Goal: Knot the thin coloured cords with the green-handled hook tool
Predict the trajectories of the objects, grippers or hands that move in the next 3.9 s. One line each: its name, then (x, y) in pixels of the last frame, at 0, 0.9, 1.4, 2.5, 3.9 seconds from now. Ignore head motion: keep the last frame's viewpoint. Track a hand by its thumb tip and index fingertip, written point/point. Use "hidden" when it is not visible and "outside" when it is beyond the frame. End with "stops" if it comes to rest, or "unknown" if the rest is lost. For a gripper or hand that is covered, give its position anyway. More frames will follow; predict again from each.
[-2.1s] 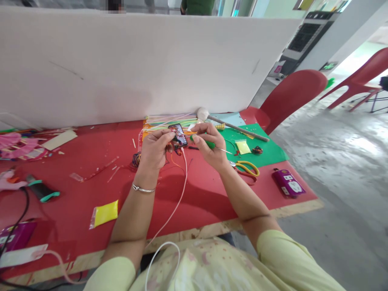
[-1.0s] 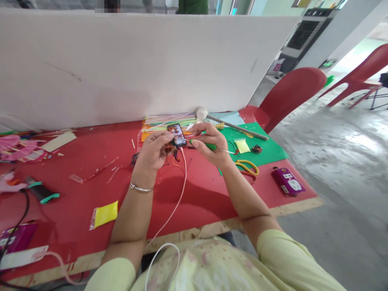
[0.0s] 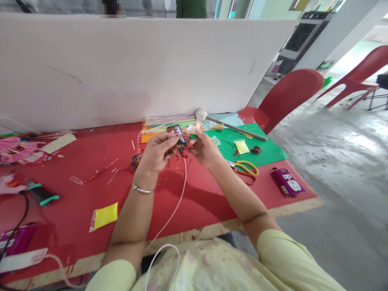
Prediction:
left hand: (179, 138)/(176, 141) (174, 135)/(173, 134) stops

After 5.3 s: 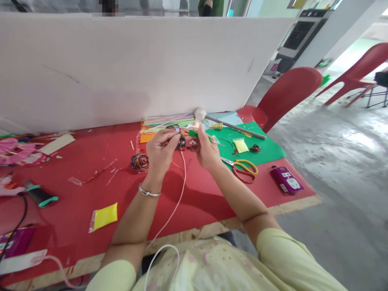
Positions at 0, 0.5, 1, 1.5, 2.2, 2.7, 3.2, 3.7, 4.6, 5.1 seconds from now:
green-handled hook tool: (199, 136) (201, 135) (197, 138) (197, 138) (197, 139) (194, 143) (194, 143) (199, 140) (208, 145) (193, 142)
knotted thin coloured cords: (182, 143) (185, 141) (182, 149) (181, 148) (183, 150) (182, 149) (182, 146) (179, 146) (174, 154) (180, 146)
left hand: (179, 135)/(180, 135) (180, 137)/(182, 133) (185, 140)/(173, 116) (183, 141)/(171, 116) (185, 143)/(167, 115) (181, 141)/(167, 116) (182, 137)/(163, 115) (178, 141)/(172, 119) (172, 147)/(177, 133) (183, 138)/(174, 121)
right hand: (200, 124)/(188, 131) (207, 125)/(188, 139) (200, 129)/(185, 143) (202, 127)/(186, 142) (201, 127)/(186, 144) (201, 122)/(189, 141) (196, 136)/(184, 145) (199, 137)/(185, 143) (197, 149)/(194, 152) (191, 133)/(181, 146)

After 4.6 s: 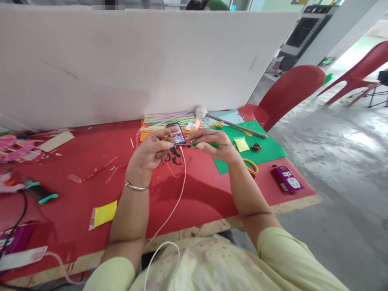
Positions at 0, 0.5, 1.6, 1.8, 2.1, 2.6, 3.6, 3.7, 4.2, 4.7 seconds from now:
green-handled hook tool: (209, 144) (194, 140) (198, 137) (197, 139) (198, 137) (197, 138) (199, 139) stops
knotted thin coloured cords: (175, 152) (180, 144) (183, 146) (183, 143) (184, 145) stops
left hand: (173, 145)/(177, 131) (183, 136)/(174, 119) (180, 146)/(180, 132) (180, 146)/(179, 132) (179, 145)/(179, 131) (178, 147)/(178, 131) (178, 147)/(179, 133) stops
right hand: (198, 147)/(194, 150) (192, 131)/(181, 144) (194, 125)/(191, 144) (193, 127)/(187, 140) (195, 124)/(190, 143) (194, 125)/(189, 142) (191, 133)/(191, 143) (192, 133)/(192, 143) stops

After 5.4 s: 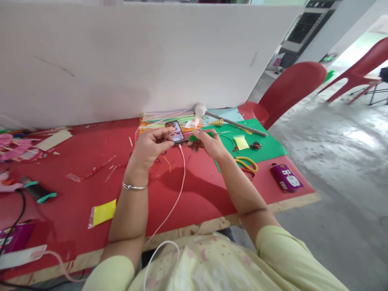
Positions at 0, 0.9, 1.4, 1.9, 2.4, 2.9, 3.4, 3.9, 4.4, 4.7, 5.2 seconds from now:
green-handled hook tool: (201, 137) (195, 140) (195, 140) (192, 142) (198, 144) (197, 139) (194, 140) (194, 143) (200, 143) (204, 143) (195, 143)
knotted thin coloured cords: (181, 144) (177, 143) (177, 143) (177, 143) (171, 146) (180, 148) stops
left hand: (176, 143)/(176, 131) (174, 139)/(172, 127) (175, 140)/(173, 127) (174, 137)/(171, 125) (168, 139)/(168, 129) (177, 142)/(177, 132) (179, 135)/(173, 125) (174, 138)/(174, 130) (171, 141)/(171, 134) (172, 145)/(173, 139) (179, 134)/(177, 131)
right hand: (192, 130)/(190, 142) (188, 132)/(181, 146) (190, 129)/(181, 143) (185, 137)/(178, 144) (184, 146)/(178, 141) (196, 129)/(182, 143) (192, 128)/(177, 140) (194, 146)/(179, 142) (189, 143)/(180, 143) (194, 141)/(187, 148) (195, 135)/(180, 138)

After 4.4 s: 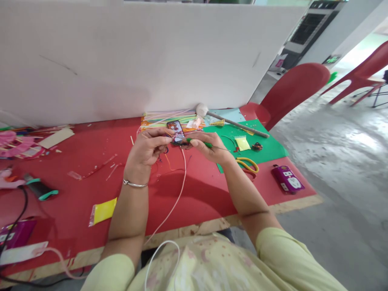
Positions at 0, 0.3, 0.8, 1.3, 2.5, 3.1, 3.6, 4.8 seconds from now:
left hand: (172, 141)/(173, 134) (173, 144)/(175, 138) (181, 134)/(179, 130) (180, 134)/(176, 131) (179, 140)/(178, 134) (178, 139)/(176, 134) (173, 139)/(172, 135) (180, 136)/(178, 135)
right hand: (190, 143)/(182, 142) (196, 141)/(189, 148) (197, 135)/(181, 138) (197, 136)/(181, 135) (188, 151)/(183, 140) (188, 152)/(185, 138) (189, 150)/(184, 140) (187, 146)/(184, 142)

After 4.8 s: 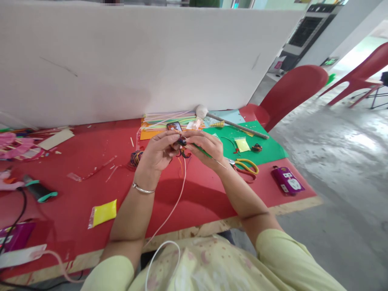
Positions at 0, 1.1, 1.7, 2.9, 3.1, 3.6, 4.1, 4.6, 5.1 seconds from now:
green-handled hook tool: (203, 151) (207, 144) (199, 154) (215, 145) (221, 141) (204, 141) (206, 139) (204, 144) (203, 137)
knotted thin coloured cords: (182, 147) (183, 145) (181, 145) (182, 156) (185, 159) (185, 145) (184, 150) (183, 142) (183, 149)
left hand: (180, 138)/(178, 136) (182, 136)/(180, 129) (184, 136)/(179, 132) (180, 147)/(182, 143) (184, 152)/(186, 148) (184, 140)/(184, 133) (186, 141)/(183, 133) (184, 137)/(181, 129) (182, 147)/(182, 137)
right hand: (187, 148)/(184, 144) (189, 140)/(187, 139) (184, 150)/(183, 142) (199, 154)/(195, 147) (203, 147)/(199, 147) (187, 140)/(184, 138) (191, 130)/(189, 149) (196, 135)/(188, 145) (196, 129)/(195, 145)

